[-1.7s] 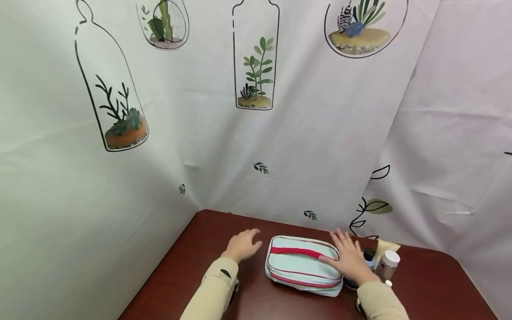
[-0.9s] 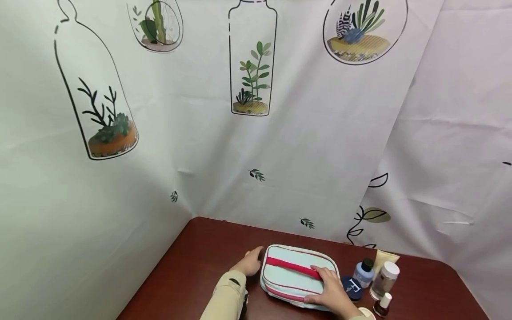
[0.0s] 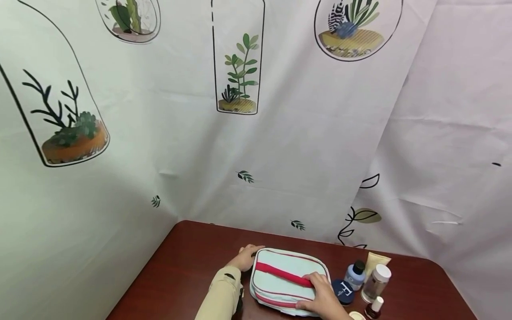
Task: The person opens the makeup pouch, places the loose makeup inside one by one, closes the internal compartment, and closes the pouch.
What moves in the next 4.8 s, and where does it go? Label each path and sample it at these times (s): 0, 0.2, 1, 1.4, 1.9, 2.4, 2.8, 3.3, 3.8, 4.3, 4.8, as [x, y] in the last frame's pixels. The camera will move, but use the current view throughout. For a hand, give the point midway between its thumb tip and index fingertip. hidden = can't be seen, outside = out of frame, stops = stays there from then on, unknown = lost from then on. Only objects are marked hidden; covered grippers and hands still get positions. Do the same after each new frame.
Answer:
left hand: [260, 255] [262, 256] [252, 259] [249, 260] [246, 265] [245, 270] [244, 273] [244, 280] [244, 287] stops

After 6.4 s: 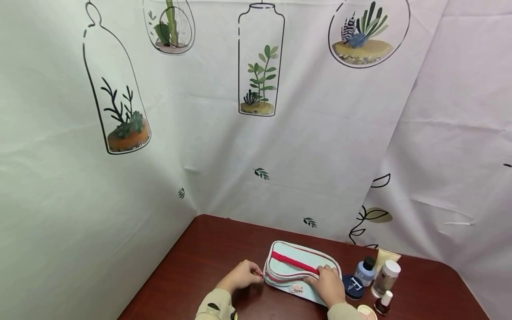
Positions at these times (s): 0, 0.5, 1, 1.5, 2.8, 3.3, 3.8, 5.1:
left hand: [259, 286] [257, 286] [257, 275] [260, 270] [263, 270] [266, 271] [270, 273] [278, 275]
right hand: [309, 282] [307, 283] [325, 286] [321, 294] [315, 294] [313, 297] [311, 300] [308, 295]

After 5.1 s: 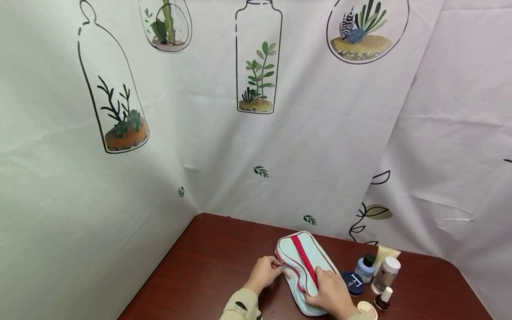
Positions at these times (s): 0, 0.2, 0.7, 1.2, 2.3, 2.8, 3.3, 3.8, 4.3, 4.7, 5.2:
left hand: [278, 273] [279, 273] [280, 274] [281, 275] [285, 282] [280, 283] [283, 287] [281, 284] [280, 286] [280, 291] [283, 296]
right hand: [308, 292] [307, 292] [304, 290] [303, 288] [299, 284] [299, 281] [305, 279] [326, 299] [327, 297] [322, 295] [320, 296]

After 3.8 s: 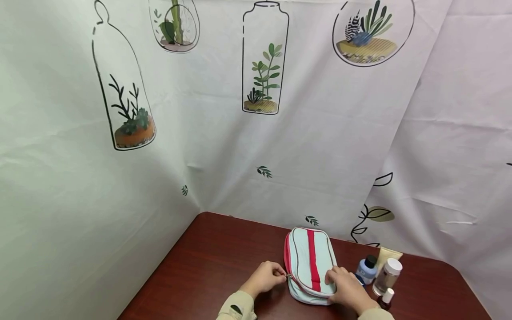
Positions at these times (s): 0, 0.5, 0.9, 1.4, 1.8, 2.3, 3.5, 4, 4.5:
left hand: [283, 284] [282, 285] [281, 290] [285, 295] [286, 299] [289, 301] [286, 293] [291, 294] [295, 292]
right hand: [327, 299] [328, 296] [324, 295] [321, 296] [314, 297] [306, 296] [317, 282] [314, 280] [313, 279]

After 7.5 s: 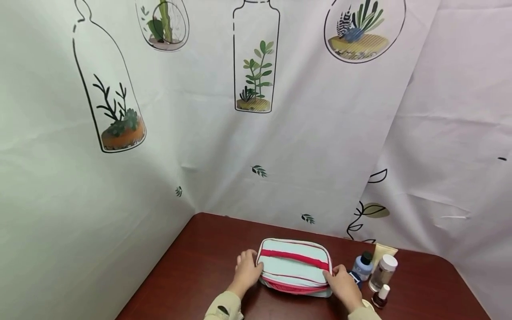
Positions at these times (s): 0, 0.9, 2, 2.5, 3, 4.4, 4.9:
light blue makeup pouch with red trim: [294, 267] [305, 273] stops
small brown bottle with white cap: [381, 297] [381, 297] [381, 297] [380, 296] [380, 294] [341, 262] [323, 253]
left hand: [258, 264] [270, 236] [273, 236] [273, 238] [273, 237] [276, 237] [278, 236]
right hand: [328, 278] [340, 251] unknown

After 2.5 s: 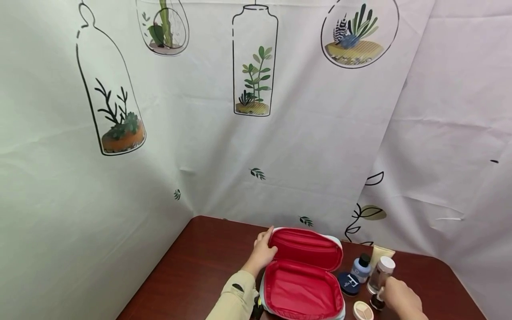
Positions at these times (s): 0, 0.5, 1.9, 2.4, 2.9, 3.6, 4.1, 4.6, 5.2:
small brown bottle with white cap: [378, 297] [378, 296] [339, 264] [321, 255] [308, 244] [300, 241] [298, 242] [295, 242] [287, 244]

